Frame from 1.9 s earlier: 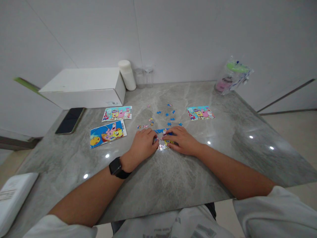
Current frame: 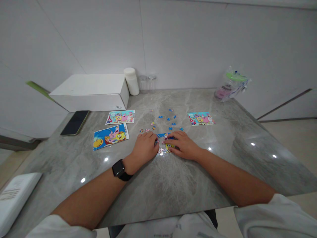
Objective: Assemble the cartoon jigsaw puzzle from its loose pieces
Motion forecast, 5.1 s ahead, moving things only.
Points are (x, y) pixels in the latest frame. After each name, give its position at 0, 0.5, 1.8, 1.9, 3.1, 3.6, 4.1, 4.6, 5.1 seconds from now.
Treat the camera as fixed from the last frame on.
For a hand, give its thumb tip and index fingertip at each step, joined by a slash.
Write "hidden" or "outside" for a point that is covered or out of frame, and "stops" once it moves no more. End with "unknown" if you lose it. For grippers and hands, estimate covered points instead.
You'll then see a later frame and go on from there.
multicolored jigsaw piece: hidden hidden (171, 134) (171, 134) (179, 136) (181, 138) (175, 132) (155, 128) (158, 133)
left hand: (158, 143)/(157, 141) (157, 143)/(157, 141) (170, 162)/(159, 168) (169, 162)/(159, 168) (133, 120)/(133, 133) (137, 122)/(136, 135) (143, 124)/(141, 136) (154, 131)/(152, 136) (156, 136)/(154, 140)
right hand: (169, 149)/(164, 143) (169, 149)/(164, 144) (174, 136)/(170, 136) (175, 136)/(171, 135) (183, 135)/(180, 134) (183, 138)/(182, 138) (175, 134)/(177, 131) (157, 136)/(159, 130) (160, 138)/(159, 131)

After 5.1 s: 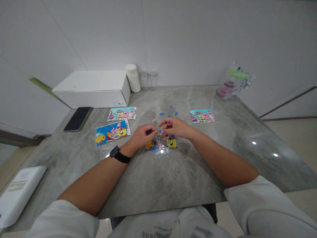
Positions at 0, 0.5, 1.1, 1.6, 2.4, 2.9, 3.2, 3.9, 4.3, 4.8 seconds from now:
multicolored jigsaw piece: (159, 130) (159, 129) (159, 131) (160, 132) (160, 132) (160, 132) (160, 132) (160, 134) (159, 139) (159, 142)
right hand: (161, 135)/(160, 128) (161, 134)/(160, 128) (160, 134)/(161, 129) (161, 135)/(161, 131) (161, 131)/(161, 129) (161, 135)/(160, 132) (160, 137)/(159, 133) (161, 140)/(158, 134) (161, 142)/(158, 140) (162, 142)/(159, 142)

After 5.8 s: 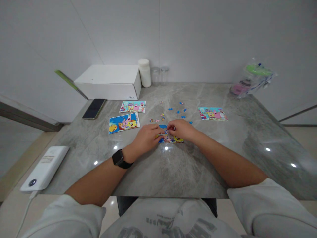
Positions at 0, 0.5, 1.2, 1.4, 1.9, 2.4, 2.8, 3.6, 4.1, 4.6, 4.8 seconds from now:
multicolored jigsaw piece: (167, 132) (166, 136) (166, 138) (166, 138) (166, 138) (166, 138) (166, 138) hidden hidden hidden hidden
left hand: (163, 136)/(165, 135) (164, 143)/(168, 141) (164, 143)/(167, 141) (164, 143)/(168, 141) (163, 142)/(168, 141) (163, 142)/(167, 141) (163, 143)/(167, 142) (158, 135)/(163, 132) (155, 132)/(159, 127) (157, 144)/(158, 129) (157, 143)/(158, 130)
right hand: (170, 132)/(168, 131) (168, 136)/(166, 135) (168, 132)/(166, 131) (168, 131)/(166, 130) (167, 131)/(167, 130) (168, 130)/(167, 130) (168, 132)/(167, 130) (173, 125)/(170, 123) (173, 125)/(170, 124) (183, 141)/(178, 133) (182, 141)/(178, 134)

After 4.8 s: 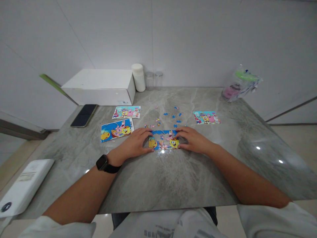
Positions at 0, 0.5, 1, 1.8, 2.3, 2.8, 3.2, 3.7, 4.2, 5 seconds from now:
left hand: (153, 151)/(154, 137) (154, 151)/(154, 137) (154, 151)/(154, 136) (155, 151)/(155, 133) (146, 132)/(146, 138) (146, 131)/(146, 138) (146, 131)/(147, 138) (147, 131)/(147, 138) (146, 131)/(147, 138) (152, 138)/(143, 146)
right hand: (178, 146)/(174, 139) (178, 147)/(175, 139) (178, 147)/(175, 139) (178, 145)/(174, 140) (194, 122)/(192, 120) (188, 128)/(186, 126) (188, 131)/(186, 129) (189, 128)/(186, 127) (187, 130)/(186, 129) (185, 130)/(184, 129)

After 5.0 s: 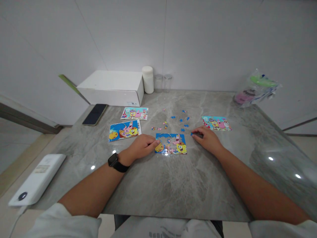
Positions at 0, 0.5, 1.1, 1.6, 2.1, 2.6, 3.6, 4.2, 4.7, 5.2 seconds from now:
left hand: (160, 142)/(150, 149) (160, 142)/(150, 150) (160, 143)/(150, 150) (160, 143)/(149, 150) (160, 143)/(150, 150) (161, 143)/(150, 150) (161, 143)/(152, 151) (156, 137)/(148, 147) (149, 131)/(144, 142) (153, 132)/(153, 134)

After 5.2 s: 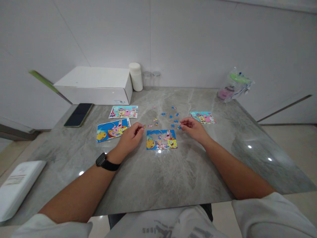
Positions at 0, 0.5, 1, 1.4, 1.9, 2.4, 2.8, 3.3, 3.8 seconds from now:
blue jigsaw piece: (179, 128) (150, 129) (150, 131) (149, 132) (150, 133) stops
left hand: (143, 130)/(143, 132) (150, 143)/(149, 130) (149, 144)/(150, 131) (150, 144)/(151, 132) (149, 144)/(151, 135) stops
right hand: (179, 127)/(180, 124) (156, 130)/(151, 127) (152, 132)/(149, 128) (152, 133)/(149, 129) (152, 133)/(147, 129) (157, 128)/(154, 127) (153, 136)/(153, 133) stops

